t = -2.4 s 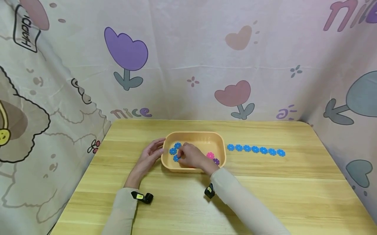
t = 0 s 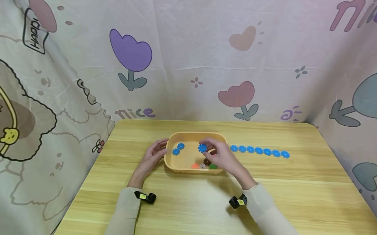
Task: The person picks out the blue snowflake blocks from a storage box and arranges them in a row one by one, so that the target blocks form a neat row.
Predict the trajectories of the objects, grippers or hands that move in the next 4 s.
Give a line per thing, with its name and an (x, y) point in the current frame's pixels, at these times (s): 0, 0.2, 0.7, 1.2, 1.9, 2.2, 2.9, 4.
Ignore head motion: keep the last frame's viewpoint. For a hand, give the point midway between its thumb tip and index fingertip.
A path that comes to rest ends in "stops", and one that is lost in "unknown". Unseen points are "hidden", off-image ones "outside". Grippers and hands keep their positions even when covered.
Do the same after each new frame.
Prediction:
blue snowflake block: (203, 148) (206, 148) (218, 146) (233, 145) (257, 141) (264, 142) (286, 147) (295, 155)
right hand: (197, 150) (201, 150) (214, 148) (231, 146) (255, 142) (262, 142) (285, 147) (294, 155)

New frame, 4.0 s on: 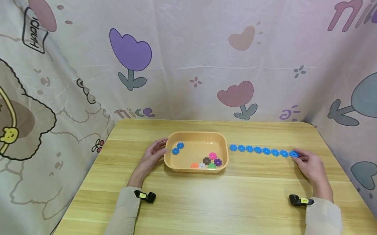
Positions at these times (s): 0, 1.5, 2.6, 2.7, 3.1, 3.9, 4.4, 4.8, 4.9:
right hand: (293, 155) (291, 146) (246, 144) (241, 145) (221, 149) (189, 144) (180, 144) (178, 147) (178, 147)

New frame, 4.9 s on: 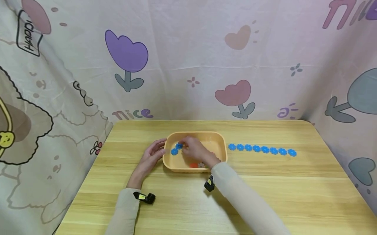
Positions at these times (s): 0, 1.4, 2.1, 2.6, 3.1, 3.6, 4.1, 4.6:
blue snowflake block: (179, 146) (181, 151) (183, 147) (190, 142) (198, 142) (213, 144) (232, 143) (256, 140)
right hand: (177, 148) (176, 153) (178, 147) (185, 143) (193, 144) (209, 146) (229, 144) (254, 142)

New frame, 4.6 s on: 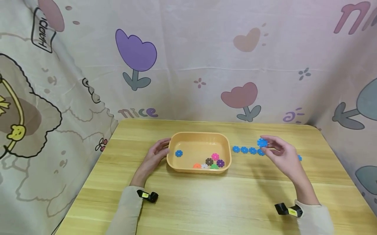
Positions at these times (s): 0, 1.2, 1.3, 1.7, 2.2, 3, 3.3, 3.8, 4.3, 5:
blue snowflake block: (262, 143) (302, 151) (304, 152) (309, 157) stops
right hand: (260, 144) (300, 150) (302, 151) (308, 157) (308, 159) (309, 159) (308, 153) (290, 145) (265, 145) (232, 149)

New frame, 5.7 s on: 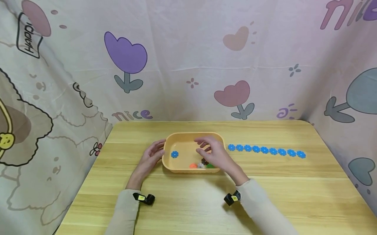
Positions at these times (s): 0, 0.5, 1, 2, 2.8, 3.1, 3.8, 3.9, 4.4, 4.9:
blue snowflake block: (174, 154) (174, 154) (174, 154) (178, 153) (183, 147) (188, 145) (204, 143) (206, 143) (221, 143) (236, 142)
right hand: (192, 147) (178, 147) (171, 151) (172, 154) (178, 147) (182, 146) (198, 145) (200, 145) (216, 145) (233, 144)

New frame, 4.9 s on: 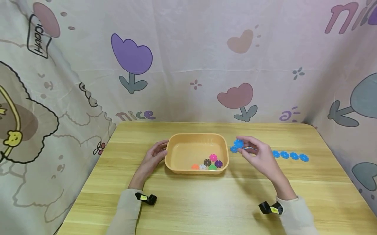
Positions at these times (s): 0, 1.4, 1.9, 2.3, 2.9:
blue snowflake block: (239, 144) (295, 141) (311, 151) (317, 157) (315, 159)
right hand: (236, 145) (294, 141) (309, 151) (316, 157) (316, 159)

